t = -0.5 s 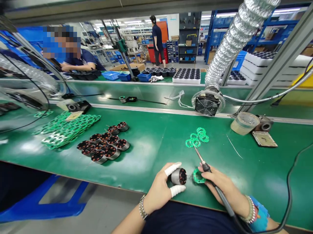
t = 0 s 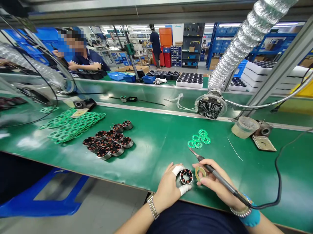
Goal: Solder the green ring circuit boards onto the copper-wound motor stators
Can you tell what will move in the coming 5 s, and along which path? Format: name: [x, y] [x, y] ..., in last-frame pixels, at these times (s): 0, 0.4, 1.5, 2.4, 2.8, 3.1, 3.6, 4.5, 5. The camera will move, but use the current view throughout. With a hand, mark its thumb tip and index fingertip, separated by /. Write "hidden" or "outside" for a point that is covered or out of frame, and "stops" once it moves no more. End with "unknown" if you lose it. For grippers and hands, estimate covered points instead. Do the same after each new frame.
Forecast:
soldering iron: [219, 177] [217, 170] [211, 177] [210, 176] [202, 181] [202, 180] [202, 180] [219, 195] [219, 191]
green ring circuit board: [201, 174] [199, 167] [187, 177] stops
left hand: [190, 187]/[186, 170] [190, 187]/[187, 171] [189, 186]/[188, 177] [189, 188]/[189, 177] [179, 179]/[182, 180] [185, 177]/[182, 177] [182, 175]/[181, 178] stops
right hand: [201, 179]/[201, 164] [198, 167]/[200, 158] [198, 174]/[194, 166] [195, 173]/[193, 163] [190, 182]/[187, 170] [190, 182]/[187, 169] [191, 182]/[188, 170] [205, 189]/[198, 182] [206, 186]/[198, 183]

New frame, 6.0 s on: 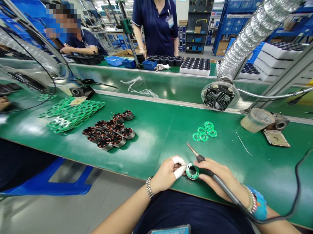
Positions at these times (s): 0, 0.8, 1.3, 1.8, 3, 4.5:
soldering iron: [215, 178] [211, 178] [211, 179] [210, 181] [235, 199] [211, 183]
left hand: [188, 168]/[185, 170] [181, 182]/[185, 183] [189, 169]/[187, 172] [192, 173]/[189, 175] [189, 174]/[188, 180] [188, 181]/[188, 181]
right hand: [202, 175]/[196, 168] [198, 178]/[194, 165] [198, 178]/[195, 165] [198, 178]/[196, 167] [217, 191]/[208, 186] [198, 181]/[196, 169]

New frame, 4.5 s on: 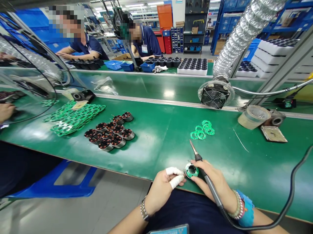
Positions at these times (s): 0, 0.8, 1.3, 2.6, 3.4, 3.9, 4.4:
soldering iron: [207, 179] [203, 181] [202, 182] [236, 188] [210, 174] [207, 172] [206, 173]
left hand: [186, 177]/[185, 178] [190, 175]/[187, 177] [189, 174]/[186, 177] [187, 173]/[185, 176] [189, 171]/[186, 175] [189, 175]/[186, 172] [185, 171]/[185, 177]
right hand: [195, 177]/[192, 166] [194, 175]/[187, 174] [194, 175]/[187, 174] [223, 184]/[214, 181] [195, 178]/[193, 161] [193, 174]/[190, 164] [193, 174]/[190, 164]

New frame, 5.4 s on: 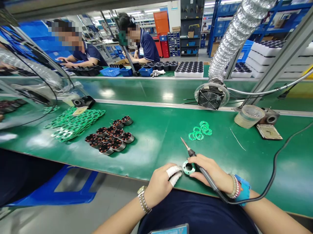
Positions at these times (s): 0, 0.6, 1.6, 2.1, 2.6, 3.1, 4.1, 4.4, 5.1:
left hand: [179, 174]/[183, 171] [186, 171]/[184, 175] [182, 166]/[182, 171] [179, 169]/[181, 170] [184, 167]/[181, 171] [189, 166]/[182, 168] [182, 168]/[184, 167] stops

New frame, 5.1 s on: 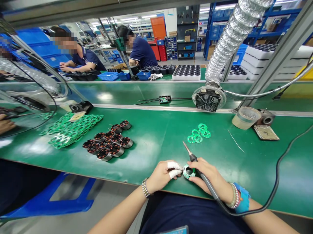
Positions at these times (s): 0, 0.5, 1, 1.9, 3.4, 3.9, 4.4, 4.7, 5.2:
soldering iron: [203, 177] [203, 177] [201, 179] [212, 145] [203, 172] [198, 168] [201, 168] [225, 176] [227, 175]
copper-wound motor stator: [189, 173] [189, 172] [188, 172] [177, 113] [150, 102] stops
green ring circuit board: [189, 172] [189, 170] [189, 170] [177, 112] [150, 99] stops
copper-wound motor stator: [116, 150] [116, 150] [116, 150] [116, 150] [144, 161] [173, 170] [183, 176] [178, 172] [181, 170]
left hand: [182, 171]/[183, 173] [181, 172]/[183, 174] [181, 170]/[184, 172] [181, 124]/[179, 119] [144, 164]/[147, 161] [179, 182]/[176, 163] [187, 189]/[187, 167] [181, 181]/[182, 165] [182, 178]/[186, 164]
right hand: [191, 177]/[188, 168] [191, 178]/[188, 168] [189, 177]/[186, 169] [207, 143]/[205, 135] [199, 171]/[193, 165] [191, 167]/[189, 161] [193, 173]/[193, 164] [210, 171]/[205, 166] [212, 171]/[207, 170]

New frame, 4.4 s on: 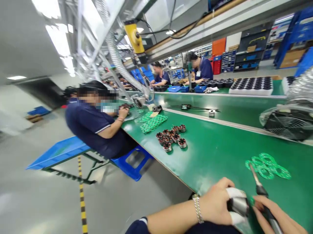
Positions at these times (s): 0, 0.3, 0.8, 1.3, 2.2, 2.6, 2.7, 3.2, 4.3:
soldering iron: [268, 211] outside outside outside outside outside outside outside [304, 226]
copper-wound motor stator: [239, 205] [231, 197] [236, 197] [238, 197] [238, 195] [238, 196] [238, 196] [237, 196] [238, 199]
green ring circuit board: [251, 202] [258, 203] [258, 203] [258, 203] [258, 203] [258, 203] [258, 203] [258, 203] [266, 204]
left hand: [243, 226]/[244, 197] [234, 210]/[238, 191] [236, 206]/[243, 193] [239, 209]/[246, 192] [240, 208]/[245, 191] [240, 208]/[245, 191] [240, 207]/[245, 191] [241, 207]/[245, 191] [240, 212]/[241, 192]
right hand: [252, 210]/[252, 199] [290, 225]/[279, 212] [293, 228]/[280, 220] [293, 227]/[281, 219] [292, 227]/[281, 219] [292, 228]/[280, 220] [294, 229]/[282, 221] [297, 228]/[285, 219] [273, 203]/[273, 193]

